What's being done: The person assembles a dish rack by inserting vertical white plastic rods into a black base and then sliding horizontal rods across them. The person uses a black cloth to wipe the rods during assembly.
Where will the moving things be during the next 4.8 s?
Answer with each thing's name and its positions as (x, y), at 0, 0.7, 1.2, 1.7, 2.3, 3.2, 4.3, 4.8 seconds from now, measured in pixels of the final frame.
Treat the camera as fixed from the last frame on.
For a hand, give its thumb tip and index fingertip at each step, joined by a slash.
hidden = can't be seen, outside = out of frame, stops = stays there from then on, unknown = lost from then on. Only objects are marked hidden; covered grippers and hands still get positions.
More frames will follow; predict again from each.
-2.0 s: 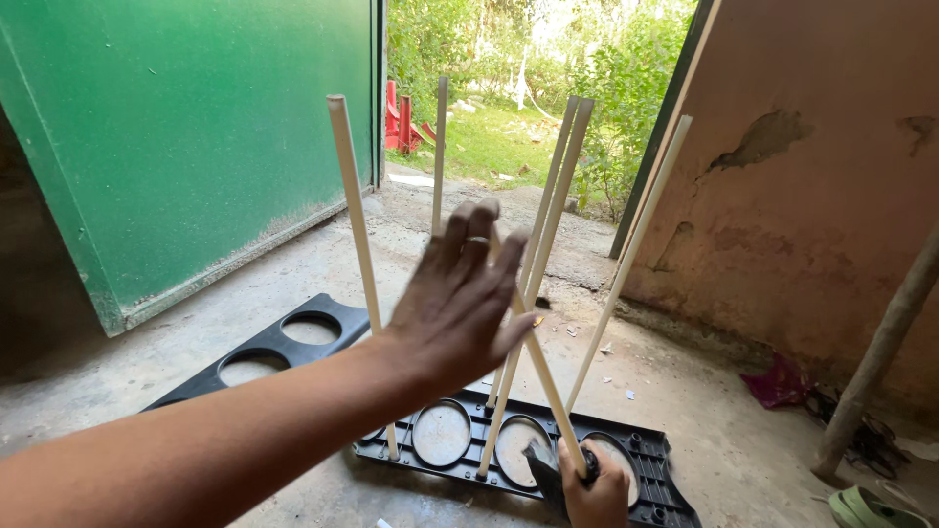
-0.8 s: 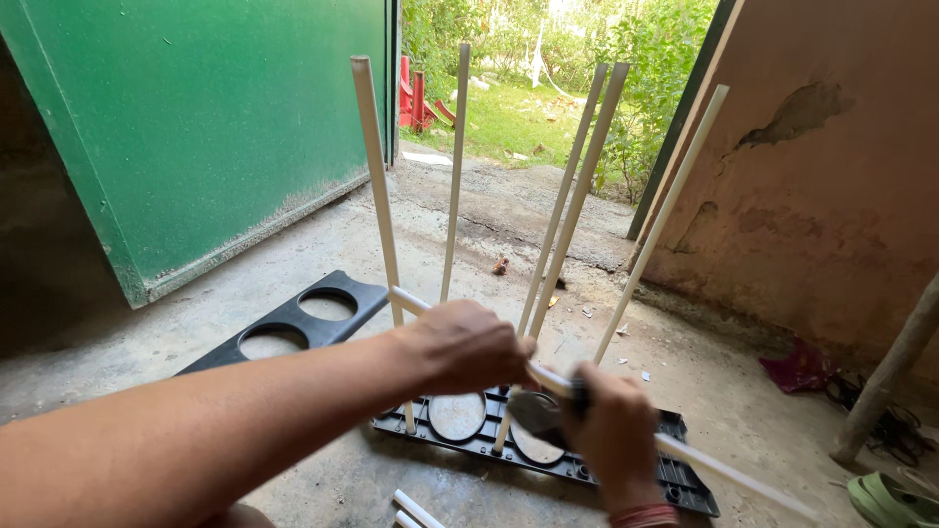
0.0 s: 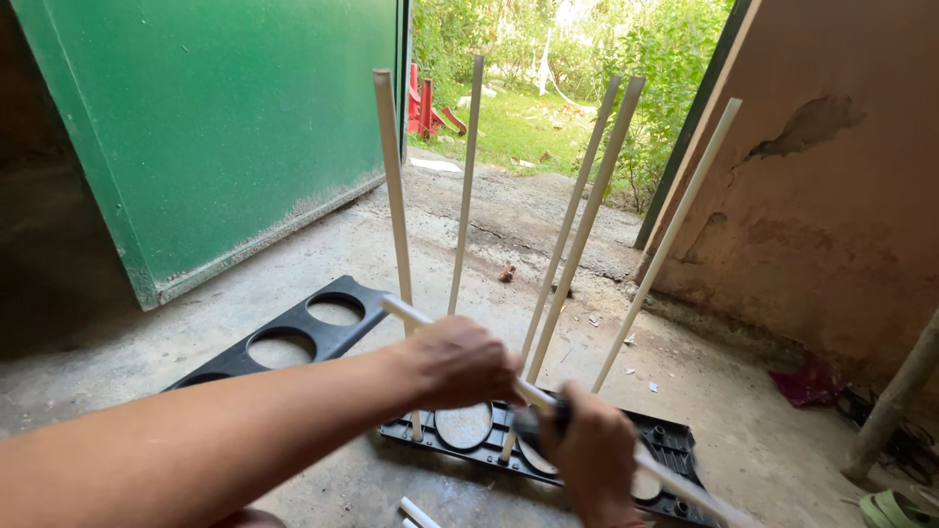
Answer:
white plastic rod: (558, 411) (553, 414) (508, 400) (549, 416) (563, 403) (554, 408) (519, 260) (851, 272)
black cloth: (543, 421) (556, 434) (658, 469) (539, 448) (552, 421) (534, 440) hidden hidden
left hand: (515, 390)/(473, 381) (478, 395)/(438, 376) (435, 375)/(395, 355) (493, 392)/(457, 375) (494, 382)/(451, 365) (514, 390)/(470, 372) (508, 266)/(476, 222) (593, 503)/(590, 428)
right hand: (539, 403)/(564, 411) (556, 407)/(575, 421) (628, 462)/(649, 446) (559, 423)/(567, 419) (557, 400)/(575, 402) (544, 413)/(557, 406) (627, 450)/(603, 445) (761, 385)/(760, 383)

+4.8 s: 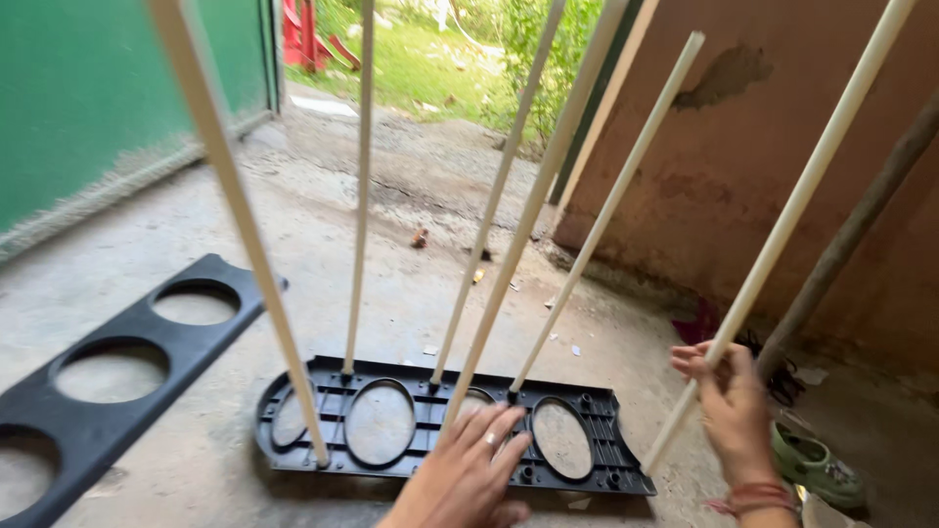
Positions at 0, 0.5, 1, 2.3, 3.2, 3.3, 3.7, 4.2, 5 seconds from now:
white plastic rod: (779, 235) (714, 294) (675, 315) (646, 313) (643, 307) stops
left hand: (529, 519)/(520, 431) (541, 482)/(498, 416) (526, 468)/(482, 399) (529, 477)/(458, 395) stops
right hand: (691, 359)/(689, 356) (648, 334)/(658, 334) (645, 329)/(656, 328) (619, 335)/(626, 328) (620, 342)/(622, 336) (617, 341)/(620, 334) (613, 348)/(613, 335) (606, 352)/(610, 345) (594, 374)/(599, 367)

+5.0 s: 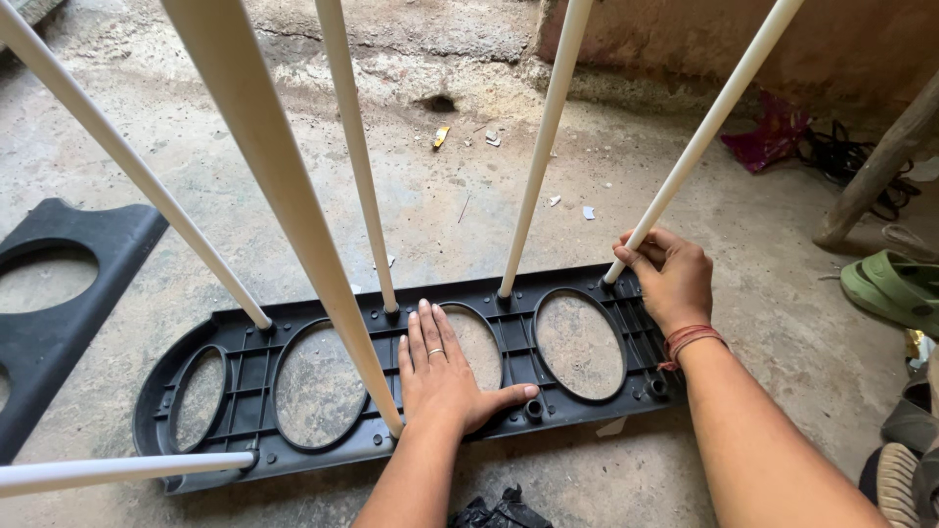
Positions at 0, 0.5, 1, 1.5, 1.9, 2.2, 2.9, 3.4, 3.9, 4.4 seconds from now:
white plastic rod: (703, 138) (693, 139) outside stops
black cloth: (499, 513) (499, 513) (499, 513) (516, 465) (528, 431) (537, 407) (534, 388) (591, 410) (494, 413) (541, 422)
white plastic rod: hidden hidden hidden hidden hidden outside (343, 518) outside (69, 486) (188, 443)
left hand: (540, 399)/(431, 309) (540, 397)/(430, 309) (520, 439)/(475, 362) outside/(456, 507) unknown
right hand: (618, 252)/(624, 240) (616, 248)/(627, 239) (581, 329)/(593, 336) (519, 488)/(523, 441) (514, 450)/(512, 399) (554, 421)/(553, 366) (555, 407)/(548, 339) (639, 426)/(573, 389) (507, 429)/(492, 376) (556, 424)/(534, 394)

